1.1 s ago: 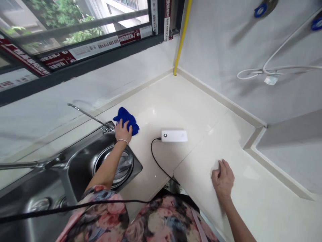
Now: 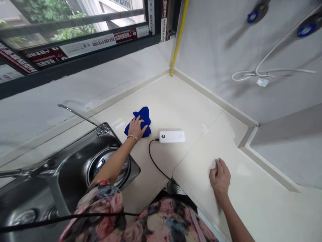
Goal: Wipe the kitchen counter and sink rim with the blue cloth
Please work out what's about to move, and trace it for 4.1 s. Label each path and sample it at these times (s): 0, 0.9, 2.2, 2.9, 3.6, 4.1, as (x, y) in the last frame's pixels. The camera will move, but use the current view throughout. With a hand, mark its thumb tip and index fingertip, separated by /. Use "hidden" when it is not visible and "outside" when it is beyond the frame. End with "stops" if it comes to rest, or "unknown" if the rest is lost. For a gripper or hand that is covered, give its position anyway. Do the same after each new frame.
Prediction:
blue cloth: (139, 122) (119, 117) (137, 138) (131, 129) (142, 174) (137, 180)
left hand: (146, 126)/(144, 123) (126, 121)/(120, 118) (142, 142)/(138, 139) (136, 131)/(132, 126) (142, 180)/(145, 173) (140, 186)/(141, 178)

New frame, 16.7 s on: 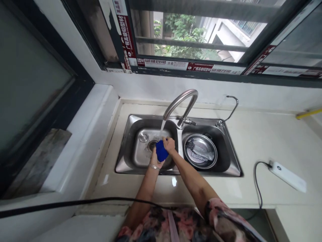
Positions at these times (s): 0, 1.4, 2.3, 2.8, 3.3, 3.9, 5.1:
blue cloth: (162, 151) (158, 147) (161, 139) (167, 137) (162, 142) (159, 144) (158, 142)
left hand: (156, 144)/(161, 145) (151, 144)/(154, 144) (149, 138)/(147, 139) (154, 139)/(152, 138) (148, 141)/(144, 140) (151, 145)/(150, 144) unknown
right hand: (160, 136)/(162, 143) (165, 136)/(163, 138) (173, 129)/(175, 133) (180, 128)/(180, 129) (176, 129)/(182, 134) (166, 130)/(170, 132) (169, 144)/(168, 138)

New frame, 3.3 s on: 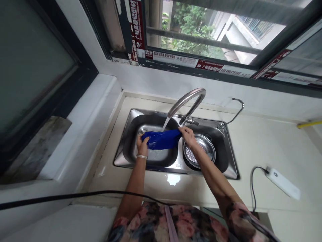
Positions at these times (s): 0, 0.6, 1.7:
left hand: (148, 136)/(144, 136) (151, 140)/(150, 140) unknown
right hand: (178, 127)/(184, 133) (167, 127)/(171, 129) (169, 141)/(168, 135)

